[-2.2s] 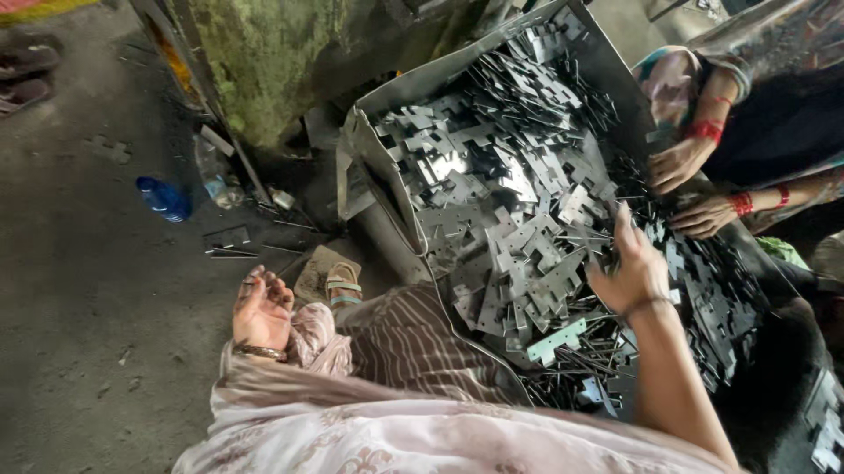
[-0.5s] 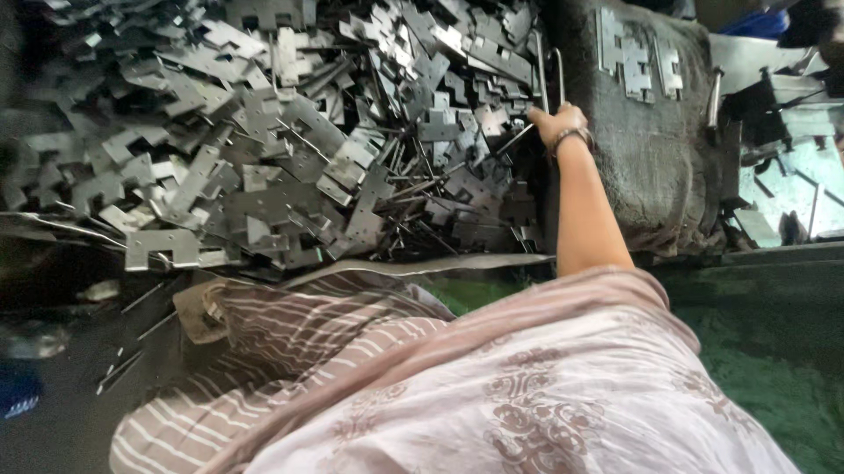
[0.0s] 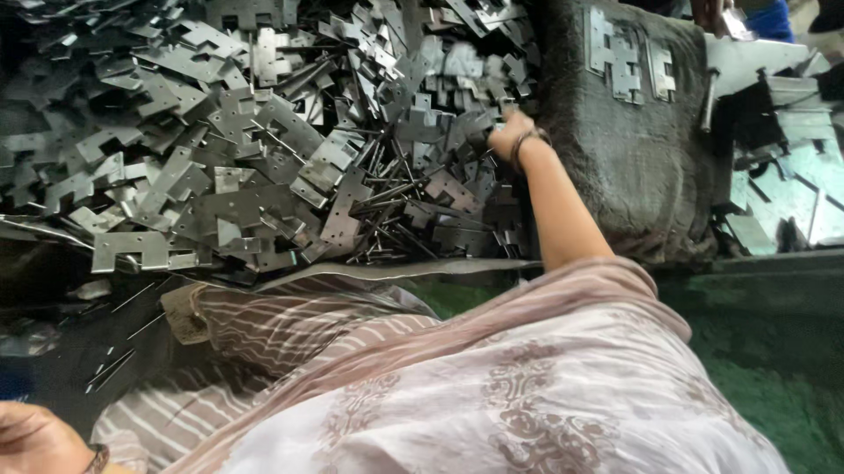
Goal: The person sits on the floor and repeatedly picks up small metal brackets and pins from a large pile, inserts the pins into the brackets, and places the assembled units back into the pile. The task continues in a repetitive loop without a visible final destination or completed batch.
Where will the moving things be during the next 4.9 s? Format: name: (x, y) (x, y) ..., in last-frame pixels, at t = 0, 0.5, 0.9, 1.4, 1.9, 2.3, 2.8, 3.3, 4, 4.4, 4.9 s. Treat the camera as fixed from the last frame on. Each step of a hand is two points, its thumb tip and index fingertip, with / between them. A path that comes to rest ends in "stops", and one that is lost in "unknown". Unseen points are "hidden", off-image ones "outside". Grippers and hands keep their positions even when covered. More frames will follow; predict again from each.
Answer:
U-shaped metal rod: (514, 131) (493, 193) (487, 247) (481, 109) (431, 169) stops
notched steel hinge leaf: hidden hidden (347, 285) (347, 285) (345, 301) (344, 300) (460, 231) (483, 220) (480, 217) (466, 215) (478, 219)
notched steel hinge leaf: hidden hidden hidden hidden hidden hidden hidden hidden (252, 245) (249, 288) (348, 271)
left hand: outside (3, 387)/(21, 376) (285, 293)/(271, 273) (342, 317)/(321, 273) (328, 305)/(311, 273) (306, 300)/(313, 288) (349, 278)/(325, 239) (242, 264)/(246, 253) (278, 281)/(162, 230) (274, 290)/(262, 258) (350, 257)/(350, 241)
right hand: (497, 136)/(503, 118) (517, 244)/(528, 195) (502, 246)/(513, 193) (497, 158)/(524, 127) (414, 270)/(404, 241) (372, 314)/(350, 313) (501, 195)/(499, 189) (493, 214)/(500, 190) (504, 205)/(503, 200) (492, 205)/(488, 197) (505, 199)/(522, 180)

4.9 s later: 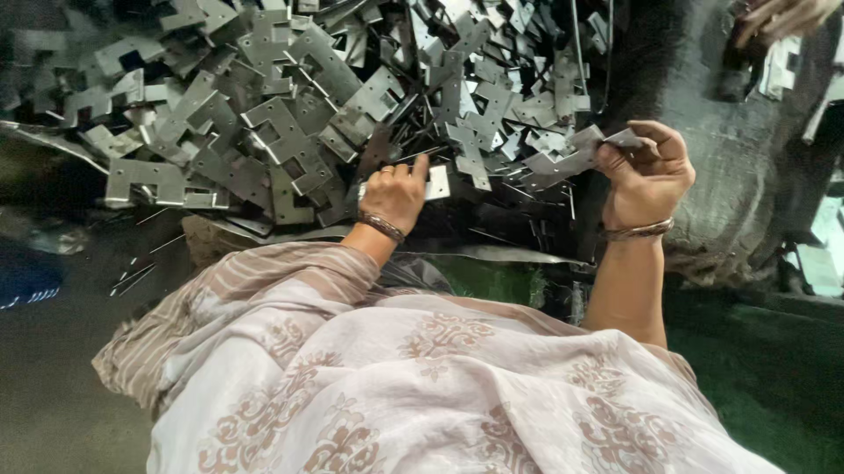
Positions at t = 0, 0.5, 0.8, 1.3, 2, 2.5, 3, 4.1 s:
notched steel hinge leaf: (580, 155) (504, 165) (404, 166) (780, 129) (737, 157) (737, 157) hidden hidden
notched steel hinge leaf: (411, 186) (397, 193) (405, 164) (779, 129) (737, 157) (737, 157) hidden hidden
notched steel hinge leaf: hidden hidden hidden hidden (324, 99) (420, 162) (421, 176) (716, 133)
notched steel hinge leaf: hidden hidden hidden hidden (509, 142) (559, 133) (472, 153) (716, 133)
left hand: (416, 173)/(420, 157) (400, 159)/(419, 151) (432, 183)/(415, 161) (343, 172)/(343, 149) (331, 64)/(360, 59) (432, 152)/(433, 149) (416, 154)/(431, 148) (326, 146)/(303, 115)
right hand: (608, 146)/(636, 128) (507, 161)/(527, 103) (465, 199)/(439, 151) (755, 159)/(797, 119) (524, 148)/(522, 129) (599, 148)/(600, 133) (487, 196)/(494, 151) (445, 166)/(434, 132)

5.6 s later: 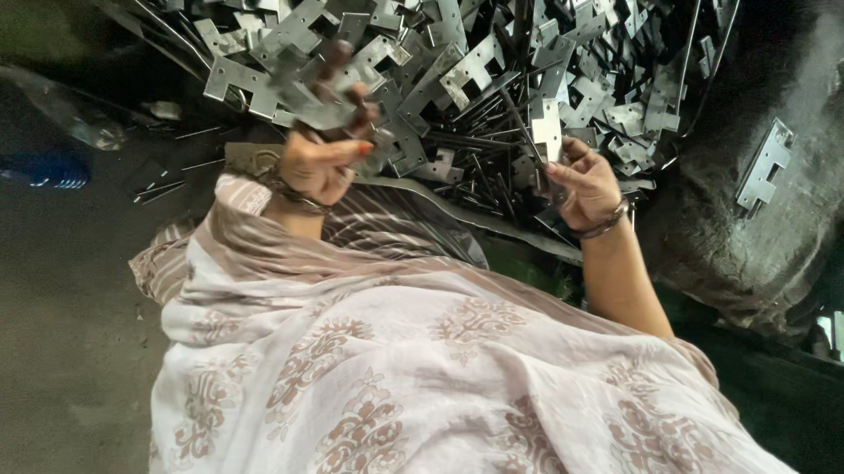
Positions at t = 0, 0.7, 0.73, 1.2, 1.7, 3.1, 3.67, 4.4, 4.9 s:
notched steel hinge leaf: (323, 112) (453, 161) (455, 163) (796, 131) (758, 168) (758, 168) hidden hidden hidden
notched steel hinge leaf: (546, 138) (456, 165) (458, 167) (796, 131) (758, 168) (758, 168) hidden hidden hidden
notched steel hinge leaf: hidden hidden hidden hidden (460, 72) (408, 130) (382, 120) (508, 120) (829, 140)
notched steel hinge leaf: hidden hidden hidden hidden hidden (482, 146) (544, 115) (512, 120) (829, 140)
left hand: (356, 143)/(341, 74) (423, 139)/(465, 141) (424, 139)/(466, 141) (350, 110)/(365, 97) (417, 88)/(423, 80) (424, 132)/(424, 135) (386, 98)/(395, 99) (503, 178)/(467, 113) (404, 170)/(390, 74)
right hand: (547, 170)/(548, 143) (470, 214)/(466, 168) (466, 219)/(460, 172) (765, 185)/(800, 152) (528, 173)/(522, 155) (523, 181)/(501, 156) (547, 164)/(541, 120) (501, 173)/(499, 126) (770, 185)/(815, 157)

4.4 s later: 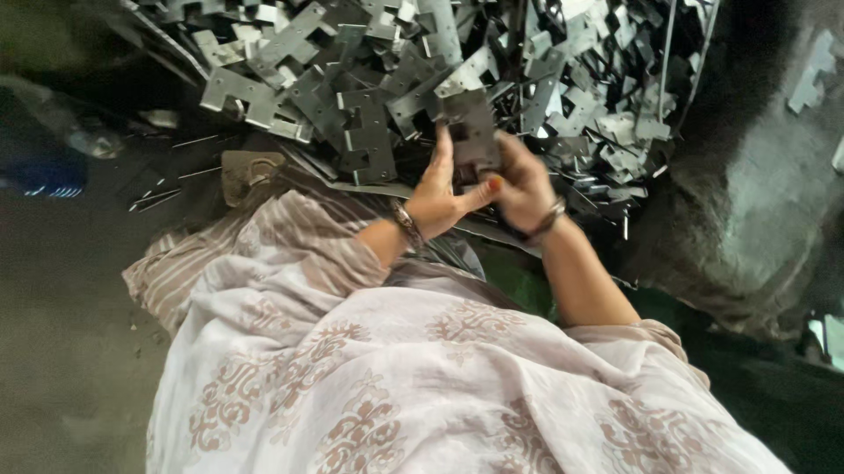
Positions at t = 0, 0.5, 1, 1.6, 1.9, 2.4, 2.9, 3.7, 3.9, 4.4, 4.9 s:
notched steel hinge leaf: (468, 132) (819, 136) (771, 193) (771, 193) (771, 193) (771, 193) hidden hidden hidden hidden hidden
notched steel hinge leaf: (472, 132) (819, 136) (771, 193) (771, 193) (771, 193) (771, 193) hidden hidden hidden hidden hidden
notched steel hinge leaf: hidden hidden hidden (396, 109) (392, 76) (479, 163) (449, 136) (815, 154) (787, 169) (769, 187) (769, 187)
notched steel hinge leaf: hidden hidden (580, 144) (646, 136) (589, 144) (637, 160) (602, 157) (815, 154) (787, 169) (769, 187) (769, 187)
notched steel hinge leaf: hidden hidden hidden hidden hidden hidden hidden hidden (380, 107) (394, 83) (409, 154)
notched steel hinge leaf: hidden hidden hidden hidden hidden hidden hidden hidden hidden (547, 152) (618, 153)
left hand: (488, 183)/(452, 118) (394, 175)/(375, 81) (419, 129)/(435, 118) (370, 100)/(378, 75) (377, 122)/(372, 63) (477, 164)/(478, 156) (452, 127)/(458, 120) (400, 145)/(402, 92) (410, 154)/(402, 124) (393, 116)/(386, 89) (422, 148)/(422, 145)
right hand: (487, 177)/(484, 130) (765, 181)/(810, 152) (570, 150)/(587, 125) (624, 173)/(644, 130) (578, 162)/(589, 148) (613, 181)/(618, 174) (581, 174)/(593, 138) (765, 190)/(808, 159) (751, 198)/(797, 168) (559, 150)/(555, 138) (605, 157)/(621, 147)

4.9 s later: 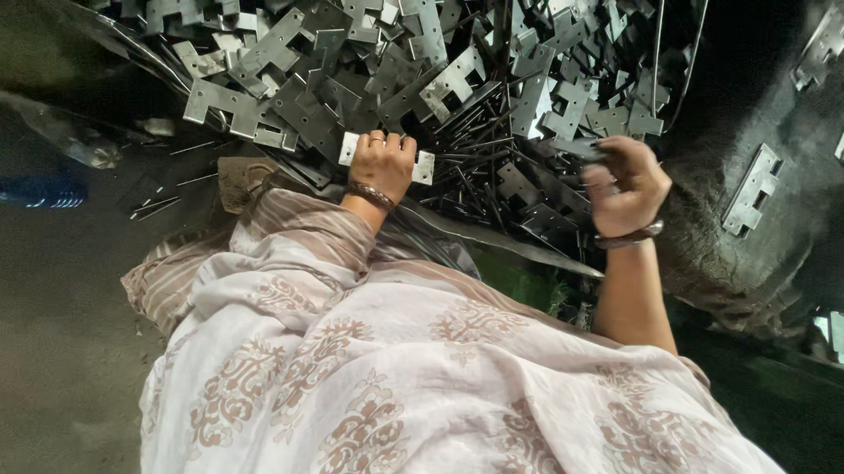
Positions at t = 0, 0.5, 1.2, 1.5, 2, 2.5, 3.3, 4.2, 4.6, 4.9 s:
notched steel hinge leaf: (388, 158) (323, 119) (443, 158) (676, 129) (755, 200) (755, 200) (755, 200) (755, 200) (755, 200) hidden
notched steel hinge leaf: (596, 155) (590, 174) (446, 158) (676, 129) (755, 200) (755, 200) (755, 200) (755, 200) (755, 200) hidden
notched steel hinge leaf: hidden hidden hidden hidden (405, 156) (417, 163) (410, 167) (479, 156) (824, 194) hidden
notched steel hinge leaf: hidden hidden hidden hidden hidden (572, 161) (517, 163) (484, 159) (824, 194) hidden
left hand: (403, 150)/(402, 147) (351, 120)/(355, 119) (453, 184)/(456, 164) (401, 187)/(377, 167) (410, 152)/(404, 153) (422, 156)/(428, 150) (417, 142)/(430, 130) (482, 188)/(470, 156) (375, 167)/(353, 127) (374, 159)/(351, 110)
right hand: (585, 158)/(600, 148) (628, 148)/(645, 131) (479, 201)/(470, 151) (680, 168)/(705, 133) (694, 167)/(732, 137) (591, 154)/(593, 154) (518, 166)/(528, 125) (511, 200)/(508, 159) (783, 236)/(822, 206) (754, 211)/(766, 195)

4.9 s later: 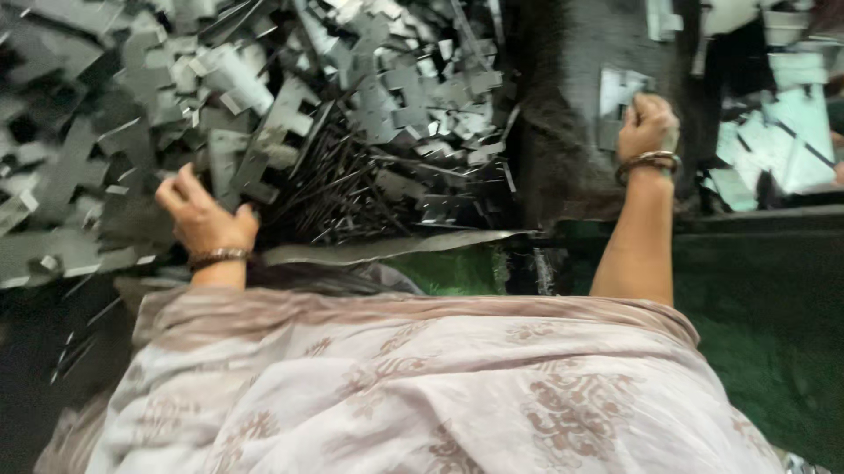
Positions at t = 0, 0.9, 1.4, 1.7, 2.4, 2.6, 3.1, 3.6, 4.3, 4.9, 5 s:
notched steel hinge leaf: hidden (129, 195) (319, 203) (260, 198) (401, 166) (576, 77) (588, 125) stops
notched steel hinge leaf: hidden (435, 153) (432, 163) (383, 195) (401, 166) (576, 77) (588, 125) stops
notched steel hinge leaf: hidden hidden (284, 117) (284, 117) (284, 117) (284, 117) (294, 158) (184, 206) (268, 167) (175, 187) (176, 200)
thin steel pin: hidden hidden hidden hidden hidden hidden hidden hidden hidden (224, 180) (212, 193)
left hand: (246, 206)/(194, 169) (221, 192)/(191, 151) (336, 198)/(336, 187) (281, 175)/(293, 168) (338, 189)/(328, 143) (284, 159)/(296, 130) (299, 173)/(303, 162) (137, 166)/(158, 157) (273, 165)/(278, 162) (157, 158)/(167, 152) (165, 168)/(164, 159)
right hand: (626, 111)/(630, 93) (449, 149)/(449, 129) (449, 146)/(445, 140) (408, 176)/(403, 168) (439, 162)/(419, 129) (598, 111)/(604, 74) (533, 117)/(545, 87) (401, 126)/(412, 104) (418, 125)/(436, 103) (428, 120)/(439, 90) (436, 110)/(440, 81)

